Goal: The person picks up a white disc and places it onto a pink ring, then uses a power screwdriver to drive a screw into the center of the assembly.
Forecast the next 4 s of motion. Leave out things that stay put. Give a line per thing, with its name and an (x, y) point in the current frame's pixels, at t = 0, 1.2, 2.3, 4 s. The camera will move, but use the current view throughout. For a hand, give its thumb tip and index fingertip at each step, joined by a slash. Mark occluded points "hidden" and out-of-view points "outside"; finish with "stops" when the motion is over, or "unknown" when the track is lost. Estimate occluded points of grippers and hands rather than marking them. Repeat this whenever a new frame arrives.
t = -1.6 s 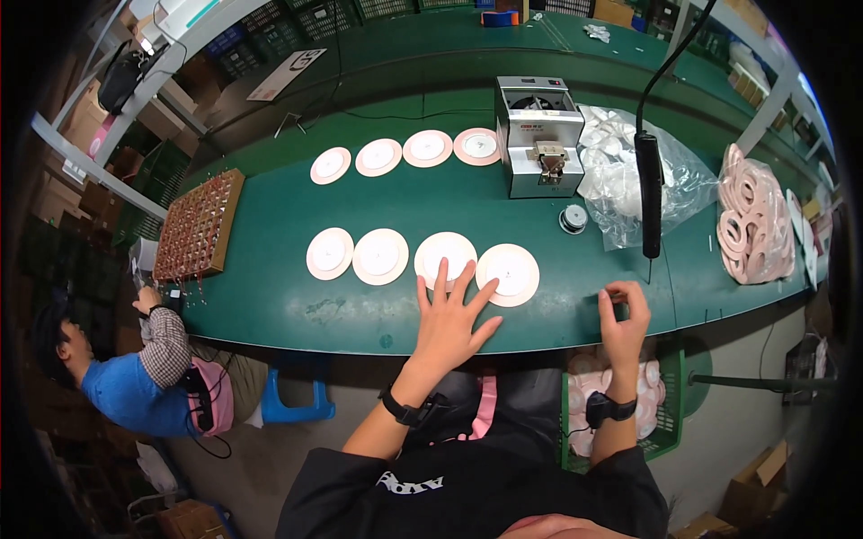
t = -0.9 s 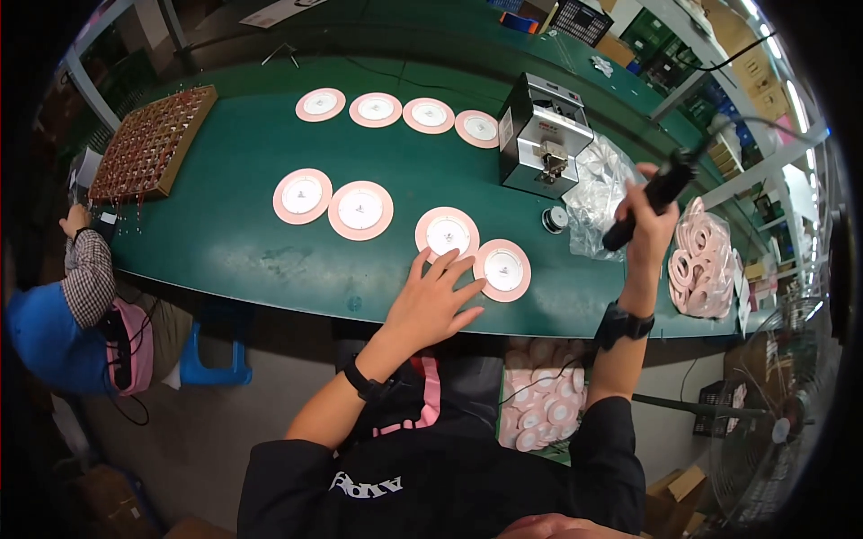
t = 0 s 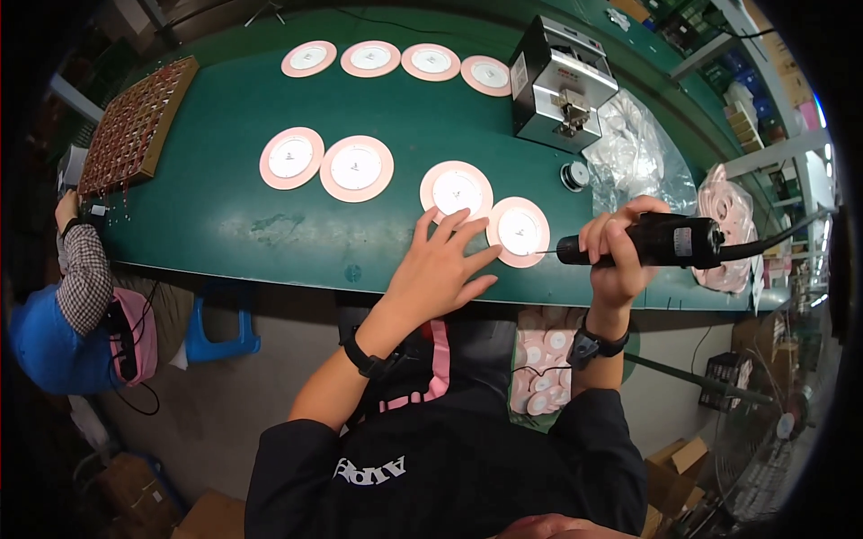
black power screwdriver: (641, 241) (681, 118) (604, 225) (598, 215)
right hand: (617, 223)/(635, 196) (660, 87)/(670, 85) (570, 210)/(585, 187) (556, 202)/(570, 196)

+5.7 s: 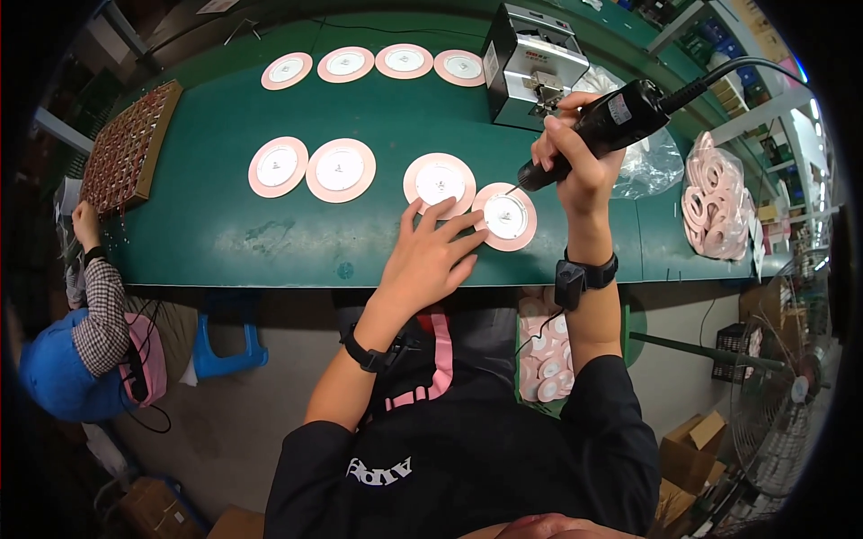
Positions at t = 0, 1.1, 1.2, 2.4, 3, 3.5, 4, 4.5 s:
black power screwdriver: (593, 135) (574, 122) (574, 122) (566, 130) (552, 126) (563, 132) (557, 112) (617, 34)
right hand: (551, 125)/(561, 103) (520, 113)/(535, 91) (522, 114)/(538, 92) (515, 125)/(529, 106) (499, 133)/(518, 121) (512, 133)/(529, 122) (511, 111)/(526, 99) (584, 12)/(594, 15)

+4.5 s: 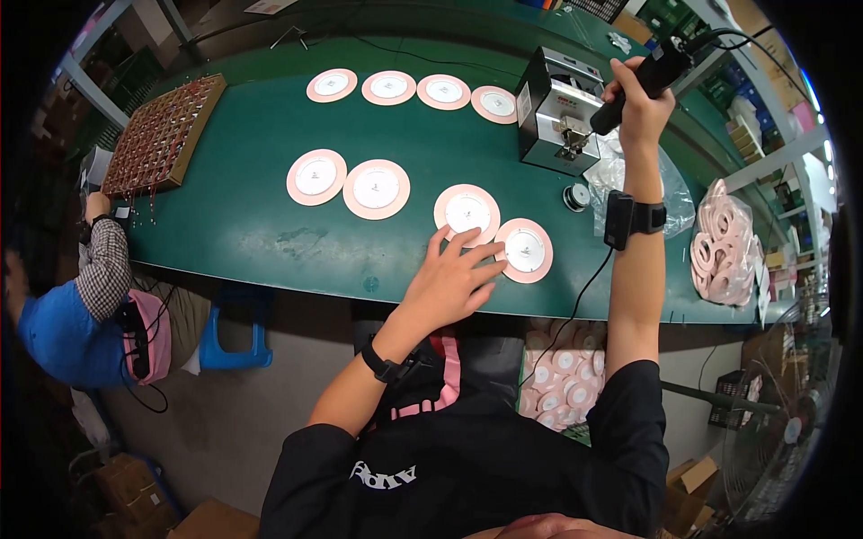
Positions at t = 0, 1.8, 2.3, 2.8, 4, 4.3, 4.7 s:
black power screwdriver: (642, 85) (621, 203) (620, 199) (621, 202) (664, 111) (638, 108) (613, 235)
pink ring with white disc: (467, 216) (467, 216) (467, 216) (467, 216) (469, 216) (488, 230) (499, 243)
right hand: (614, 62)/(622, 65) (589, 189)/(601, 187) (590, 188)/(595, 175) (591, 190)/(597, 179) (647, 81)/(657, 76) (615, 87)/(620, 83) (588, 220)/(603, 185)

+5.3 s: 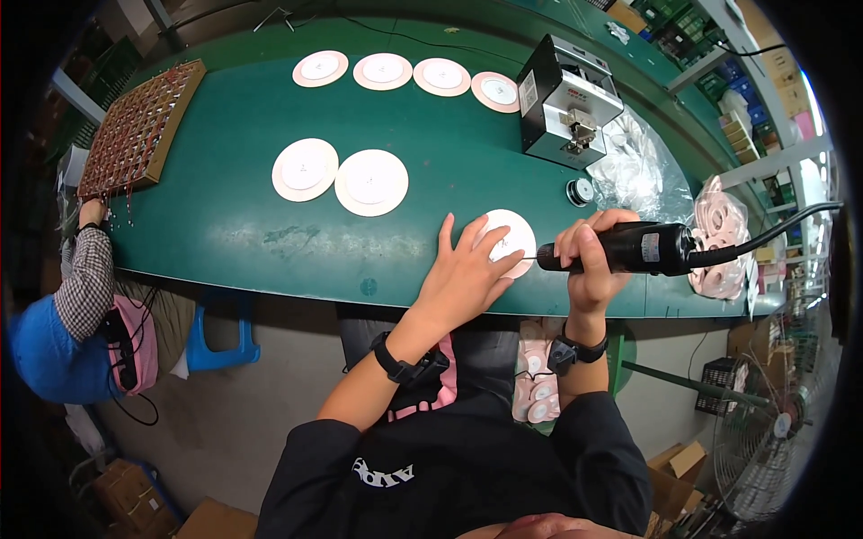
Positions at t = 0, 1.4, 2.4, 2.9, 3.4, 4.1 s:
black power screwdriver: (618, 249) (615, 235) (630, 263) (633, 268) (631, 264) (627, 272)
left hand: (506, 282)/(519, 255) (506, 282)/(521, 253) (505, 281)/(504, 273) (505, 280)/(497, 277) stops
right hand: (582, 229)/(599, 215) (580, 218)/(598, 201) (607, 247)/(619, 223) (612, 253)/(625, 232) (607, 249)/(619, 228) (604, 256)/(616, 232)

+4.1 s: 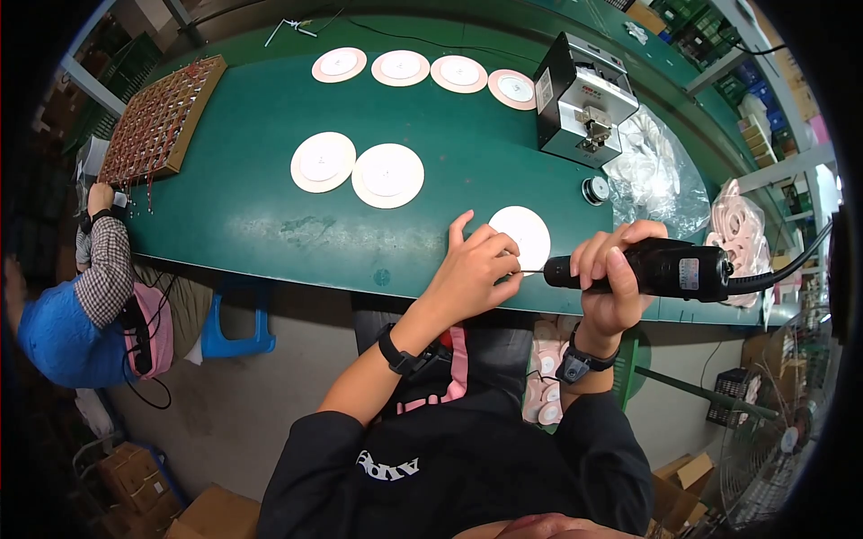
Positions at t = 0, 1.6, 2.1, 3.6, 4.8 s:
black power screwdriver: (638, 268) (636, 250) (632, 244) (663, 230) (642, 233)
left hand: (516, 276)/(510, 274) (512, 276)/(512, 261) (513, 278)/(513, 259) (515, 279)/(525, 257) (516, 279)/(528, 259)
right hand: (615, 251)/(628, 227) (601, 227)/(620, 209) (598, 228)/(613, 224) (644, 218)/(651, 204) (615, 219)/(630, 206)

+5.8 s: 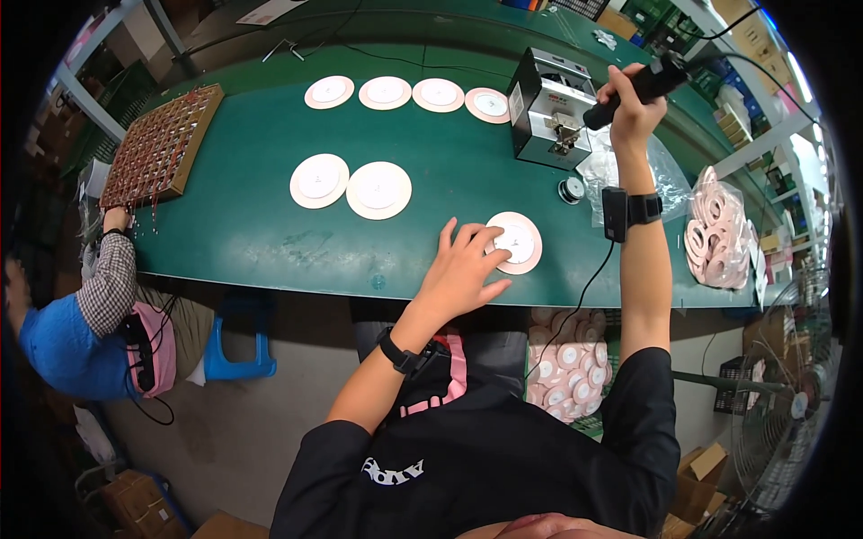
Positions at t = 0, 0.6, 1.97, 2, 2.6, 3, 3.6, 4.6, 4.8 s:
black power screwdriver: (636, 90) (620, 207) (600, 197) (598, 196) (606, 199) (658, 106) (640, 104) (605, 188) (593, 180)
right hand: (612, 68)/(623, 72) (592, 194)/(603, 184) (562, 190)/(578, 183) (562, 188)/(576, 183) (579, 184)/(586, 179) (640, 77)/(644, 71) (607, 83)/(616, 89) (574, 174)/(583, 165) (559, 173)/(569, 168)

